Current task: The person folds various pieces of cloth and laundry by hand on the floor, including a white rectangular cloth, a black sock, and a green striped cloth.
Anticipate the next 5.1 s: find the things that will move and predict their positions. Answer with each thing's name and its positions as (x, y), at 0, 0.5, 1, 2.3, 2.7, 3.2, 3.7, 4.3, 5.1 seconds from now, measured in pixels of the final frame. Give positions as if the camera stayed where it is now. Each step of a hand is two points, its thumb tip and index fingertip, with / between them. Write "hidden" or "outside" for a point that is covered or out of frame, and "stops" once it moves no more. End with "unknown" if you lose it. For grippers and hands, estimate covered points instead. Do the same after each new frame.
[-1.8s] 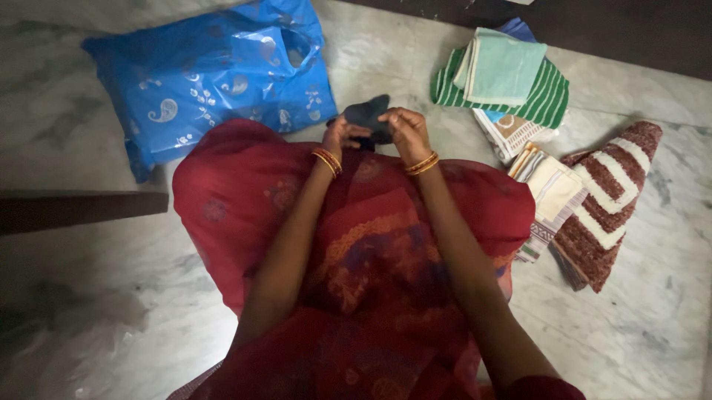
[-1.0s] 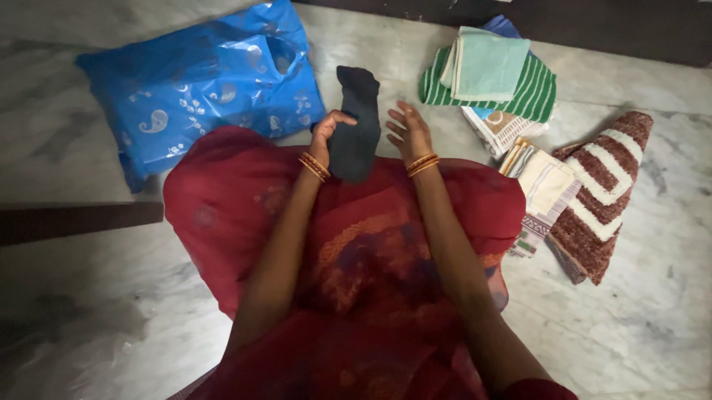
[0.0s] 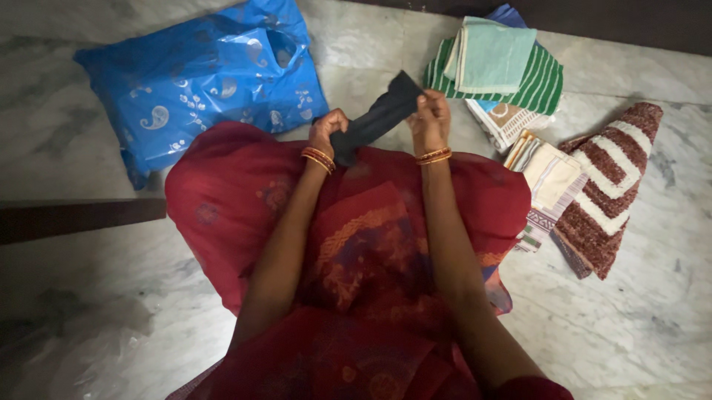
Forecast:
dark grey sock: (375, 120) (371, 144) (376, 128) (365, 113) (357, 72) (335, 46) (330, 47) (345, 59) (345, 59)
black sock: (334, 122) (334, 122) (334, 122) (334, 122) (334, 122) (334, 122) (334, 122) (332, 129) (356, 110)
left hand: (334, 119)/(340, 131) (352, 126)/(365, 136) (328, 114)/(339, 93) (337, 53)/(364, 24) (284, 47)/(302, 26) (315, 108)/(335, 85) (318, 122)/(331, 108) (315, 117)/(328, 100) (329, 105)/(349, 108)
right hand: (422, 97)/(424, 94) (391, 114)/(386, 107) (407, 107)/(412, 89) (375, 139)/(370, 121) (423, 90)/(423, 81) (419, 101)/(422, 82) (386, 126)/(407, 98) (350, 147)/(350, 136) (380, 109)/(380, 104)

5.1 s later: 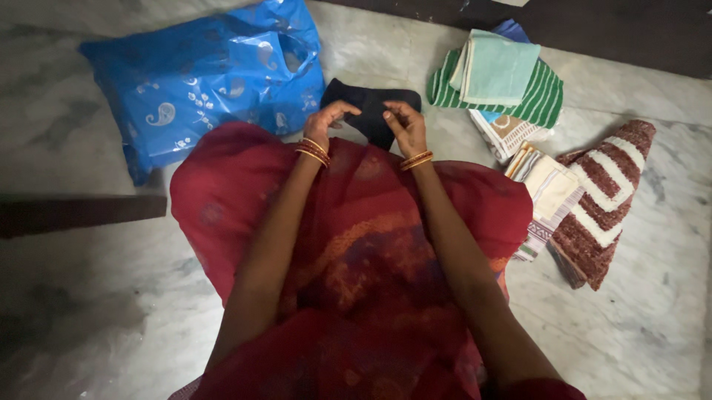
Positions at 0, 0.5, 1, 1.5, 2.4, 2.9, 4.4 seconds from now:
black sock: (373, 122) (360, 104) (354, 91) (357, 95) (375, 104) stops
left hand: (334, 109)/(355, 113) (330, 104)/(336, 91) (321, 99)/(335, 83) (308, 89)/(311, 81) (330, 106)/(332, 103) (335, 107)/(343, 92) (337, 125)/(361, 105)
right hand: (386, 114)/(385, 109) (387, 110)/(392, 88) (388, 107)/(381, 100) (395, 108)/(397, 98) (419, 107)/(425, 96) (420, 110)/(425, 97) (399, 115)/(408, 90)

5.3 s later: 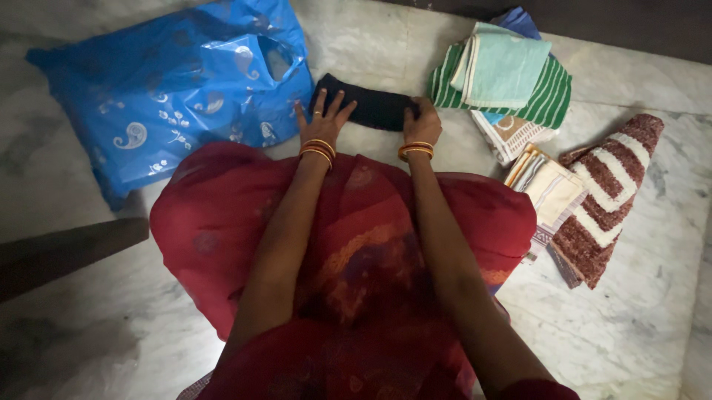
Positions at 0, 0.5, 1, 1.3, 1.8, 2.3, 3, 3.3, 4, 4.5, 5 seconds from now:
left hand: (320, 129)/(354, 102) (355, 125)/(362, 108) (342, 122)/(362, 107) (341, 125)/(364, 112) (352, 130)/(370, 121) (322, 105)/(331, 80) (348, 107)/(350, 89) (343, 108)/(358, 85) (356, 121)/(356, 102) (351, 127)/(350, 119) (344, 133)/(356, 122)
right hand: (408, 110)/(415, 100) (358, 120)/(372, 88) (383, 117)/(412, 93) (404, 115)/(426, 96) (393, 103)/(413, 80) (383, 105)/(400, 79) (364, 118)/(364, 96) (366, 117)/(363, 105) (352, 116)/(357, 89) (351, 119)/(358, 90) (360, 119)/(374, 92)

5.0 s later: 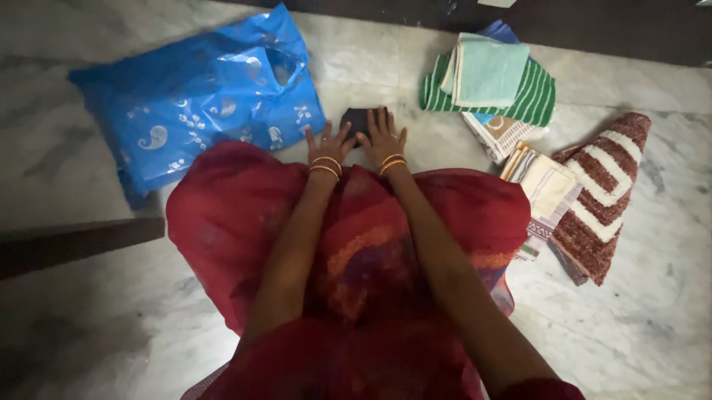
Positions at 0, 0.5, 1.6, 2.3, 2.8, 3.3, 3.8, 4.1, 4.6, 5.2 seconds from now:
black sock: (362, 123) (366, 128) (367, 120) (448, 103) (601, 211) (514, 117) (387, 142) (381, 131) (320, 75) (205, 89)
left hand: (344, 148)/(355, 138) (350, 149)/(368, 129) (340, 146)/(355, 123) (340, 142)/(364, 126) (349, 139)/(368, 126) (346, 145)/(366, 129) (356, 144)/(364, 124) (361, 146)/(379, 123) (305, 95)/(314, 74) (175, 85)/(181, 70)
right hand: (358, 134)/(371, 110) (352, 150)/(354, 119) (373, 126)/(375, 120) (449, 105)/(456, 101) (607, 215)/(641, 221) (511, 122)/(554, 102) (389, 142)/(390, 112) (387, 131)/(390, 101) (393, 126)/(396, 111) (396, 136)/(392, 121)

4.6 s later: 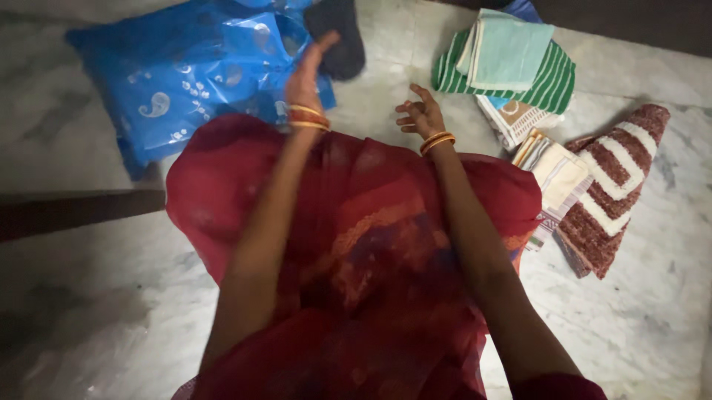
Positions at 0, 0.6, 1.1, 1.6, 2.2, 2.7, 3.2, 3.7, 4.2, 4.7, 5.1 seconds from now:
black sock: (337, 39) (212, 51) (326, 44) (295, 15) outside outside stops
mint green towel: (507, 51) (507, 51) (507, 51) (507, 51) (507, 51) (521, 52) (521, 43) (413, 53) (383, 83) (382, 86) (380, 90)
left hand: (318, 62)/(329, 39) (181, 47)/(187, 30) (303, 55)/(322, 30) unknown
right hand: (408, 102)/(412, 86) (410, 113)/(407, 97) (404, 115)/(398, 98) (396, 112)/(390, 95) (428, 84)/(428, 69) (479, 75)/(505, 37) (524, 68)/(538, 48) (483, 77)/(472, 59) (401, 115)/(413, 80) (384, 123)/(387, 91) (399, 106)/(394, 97)

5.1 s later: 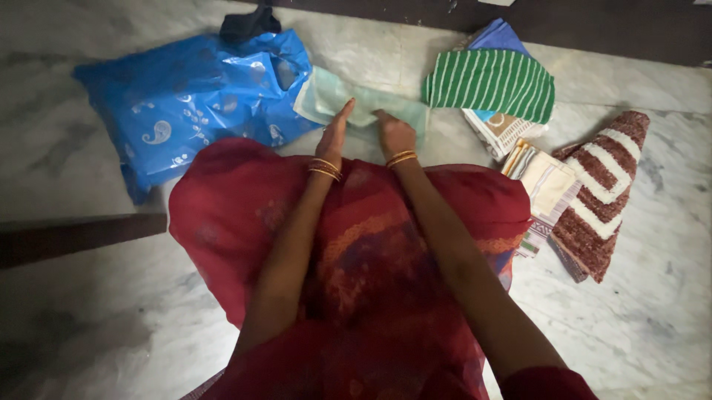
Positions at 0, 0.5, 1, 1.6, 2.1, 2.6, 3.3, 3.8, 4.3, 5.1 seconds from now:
mint green towel: (363, 106) (382, 105) (384, 101) (398, 106) (387, 106) (388, 90) (382, 83) (365, 86) (363, 81) (370, 89)
green striped cloth: (489, 82) (489, 82) (489, 82) (511, 80) (504, 77) stops
left hand: (346, 109)/(351, 97) (339, 118)/(344, 103) (353, 140)/(367, 121) (314, 133)/(323, 106) (299, 118)/(294, 110) (338, 121)/(343, 103) (335, 125)/(349, 121) (315, 110)/(327, 106) (306, 101)/(317, 98) (335, 123)/(346, 105)
right hand: (381, 120)/(376, 111) (424, 102)/(423, 100) (423, 104)/(429, 95) (448, 82)/(469, 70) (420, 107)/(434, 90) (422, 104)/(436, 76) (426, 98)/(421, 85) (410, 133)/(387, 99) (409, 121)/(398, 111) (403, 109)/(415, 106)

